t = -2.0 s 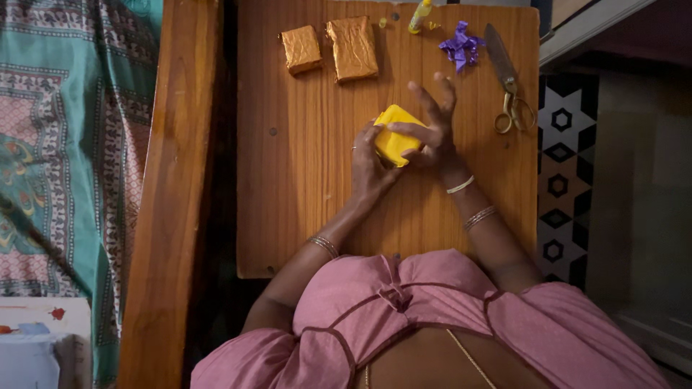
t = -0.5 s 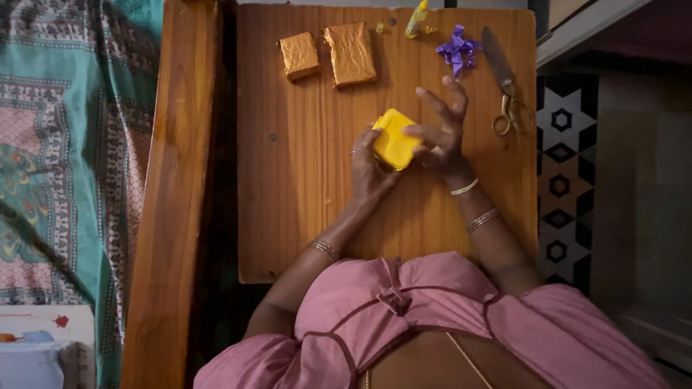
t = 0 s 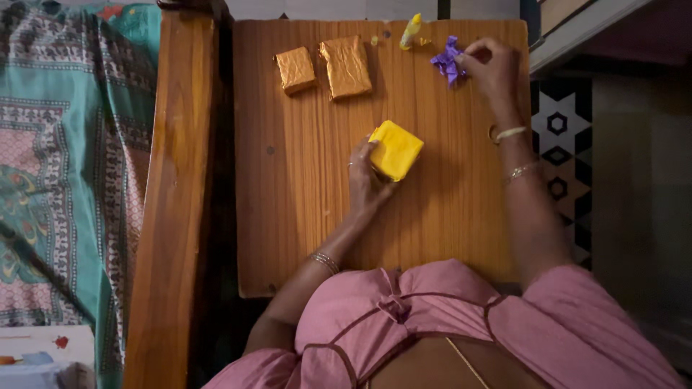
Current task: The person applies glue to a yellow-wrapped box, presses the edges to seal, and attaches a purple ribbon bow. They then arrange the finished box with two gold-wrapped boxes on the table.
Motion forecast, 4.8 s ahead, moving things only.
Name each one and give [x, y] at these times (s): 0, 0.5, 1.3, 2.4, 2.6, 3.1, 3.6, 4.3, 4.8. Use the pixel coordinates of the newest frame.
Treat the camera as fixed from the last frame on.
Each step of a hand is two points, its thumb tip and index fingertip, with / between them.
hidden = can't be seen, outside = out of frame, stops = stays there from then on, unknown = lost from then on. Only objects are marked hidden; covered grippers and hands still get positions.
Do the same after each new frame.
purple ribbon bow: [450, 62] [455, 49] [457, 68] [402, 144] [400, 140] [395, 136] [393, 136] [396, 133] [396, 131]
left hand: [399, 166]/[377, 140] [405, 173]/[380, 141] [405, 174]/[380, 140] [406, 166]/[381, 137] [406, 173]/[384, 141] [412, 169]/[379, 138] [412, 169]/[382, 138] [402, 172]/[389, 130] [397, 171]/[389, 133]
right hand: [461, 56]/[467, 50] [465, 42]/[468, 31] [473, 66]/[478, 59] [420, 136]/[415, 134] [416, 131]/[415, 130] [409, 128]/[410, 127] [403, 129]/[409, 130] [401, 130]/[413, 104] [425, 129]/[419, 115]

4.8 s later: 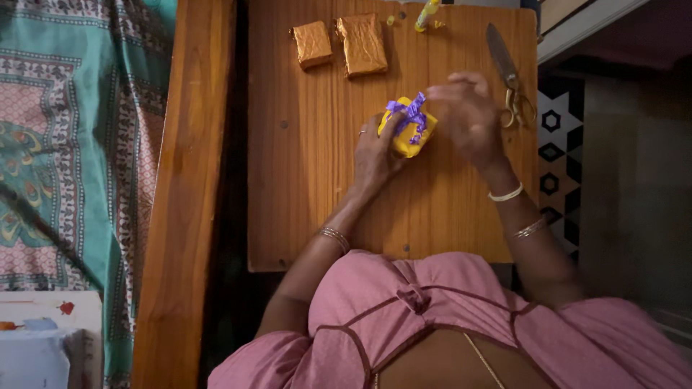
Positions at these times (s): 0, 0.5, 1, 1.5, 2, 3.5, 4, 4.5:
yellow-wrapped box: [409, 128] [407, 130] [408, 125] [421, 121] [414, 117] [398, 105] [405, 110] [401, 115]
purple ribbon bow: [411, 112] [410, 113] [409, 110] [418, 108] [412, 106] [403, 92] [400, 93] [411, 99]
left hand: [405, 154]/[401, 114] [408, 158]/[402, 114] [410, 148]/[402, 108] [419, 149]/[394, 101] [417, 144]/[388, 99] [396, 129]/[379, 88] [401, 142]/[379, 88] [397, 149]/[403, 95]
right hand: [443, 112]/[436, 96] [410, 144]/[415, 117] [480, 102]/[466, 80] [477, 110]/[456, 73] [473, 118]/[458, 67] [448, 142]/[450, 93] [422, 128]/[438, 97] [415, 132]/[427, 110]

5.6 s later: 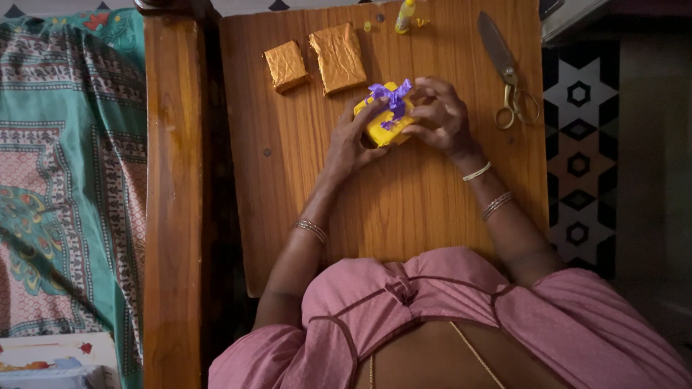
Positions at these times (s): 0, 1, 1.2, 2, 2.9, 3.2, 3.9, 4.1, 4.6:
yellow-wrapped box: [386, 116] [393, 116] stops
purple ribbon bow: [393, 99] [398, 98] [400, 99] [401, 104] [405, 101] stops
small yellow glue bottle: [404, 16] [442, 45] [454, 87] [444, 103] [441, 45] [415, 40] stops
right hand: [400, 131]/[414, 112] [434, 60]/[456, 24] [449, 100]/[452, 74] [445, 113]/[438, 99] [431, 49]/[448, 32] [406, 47]/[423, 27] [447, 84]/[451, 73] [424, 137]/[435, 113] [420, 134]/[423, 116]

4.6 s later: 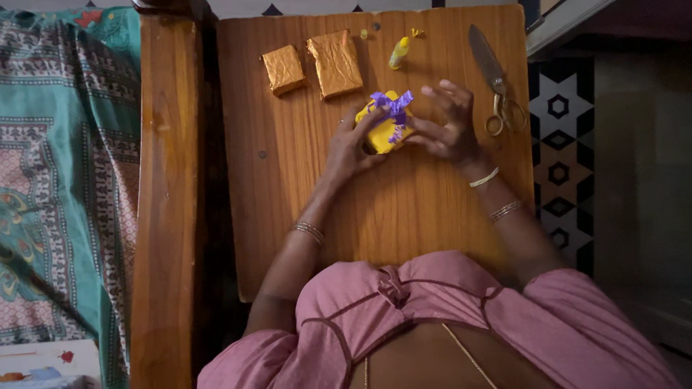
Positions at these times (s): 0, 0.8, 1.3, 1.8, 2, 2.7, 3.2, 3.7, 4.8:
right hand: [407, 140]/[410, 122] [422, 109]/[411, 100] [431, 124]/[421, 126] [413, 131]/[414, 118] [417, 134]/[416, 119] [478, 112]/[462, 84] [604, 53]/[564, 12] [453, 51]/[446, 25] [392, 124]/[382, 103]

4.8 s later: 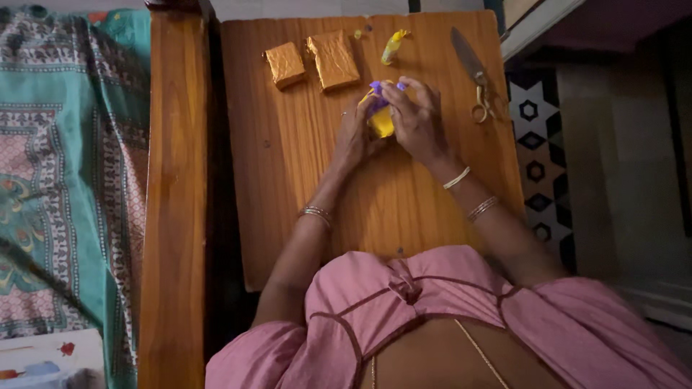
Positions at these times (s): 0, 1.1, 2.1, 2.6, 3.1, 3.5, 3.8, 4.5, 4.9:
yellow-wrapped box: [384, 112] [389, 111] [383, 115] [390, 116] [392, 116] [390, 119] [386, 117] [396, 106] [412, 107]
purple ribbon bow: [384, 95] [392, 97] [370, 110] [376, 112] [399, 103] [377, 112] [373, 114] [402, 92] [419, 95]
small yellow glue bottle: [391, 49] [391, 49] [391, 49] [391, 49] [391, 49] [391, 49] [391, 49] [391, 49] [421, 39]
left hand: [384, 137]/[374, 92] [389, 138]/[377, 93] [396, 131]/[362, 92] [399, 134]/[370, 95] [394, 138]/[366, 100] [392, 141]/[366, 98] [396, 138]/[367, 97] [403, 128]/[380, 95] [416, 131]/[398, 89]
right hand: [392, 108]/[384, 86] [395, 68]/[392, 48] [353, 71]/[352, 34] [361, 75]/[360, 40] unknown

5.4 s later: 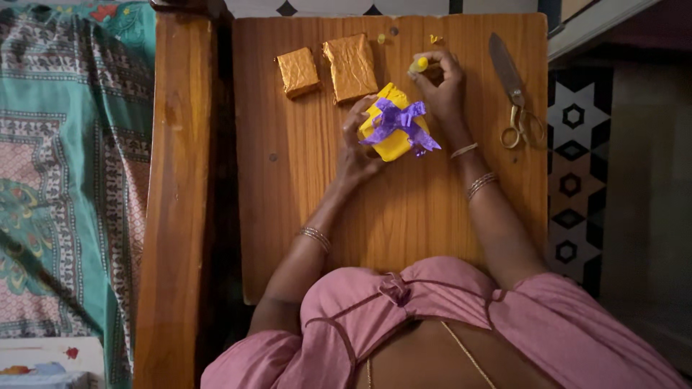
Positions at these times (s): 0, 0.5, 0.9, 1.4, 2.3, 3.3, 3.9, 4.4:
yellow-wrapped box: [391, 123] [398, 127] [393, 133] [365, 113] [389, 107] [384, 115] [385, 110] [383, 105]
purple ribbon bow: [400, 119] [391, 99] [387, 103] [373, 97] [394, 91] [386, 85] [374, 80] [385, 80]
left hand: [404, 149]/[369, 115] [393, 151]/[379, 104] [384, 155]/[382, 109] [380, 137]/[342, 99] [352, 130]/[360, 102] [349, 122]/[355, 106] [380, 141]/[363, 104] [364, 125]/[355, 98]
right hand: [411, 73]/[420, 60] [413, 71]/[425, 54] [409, 73]/[428, 37] [421, 102]/[442, 64] [379, 124]/[405, 89] [385, 123]/[402, 97] [410, 107]/[389, 109] [383, 129]/[408, 84]

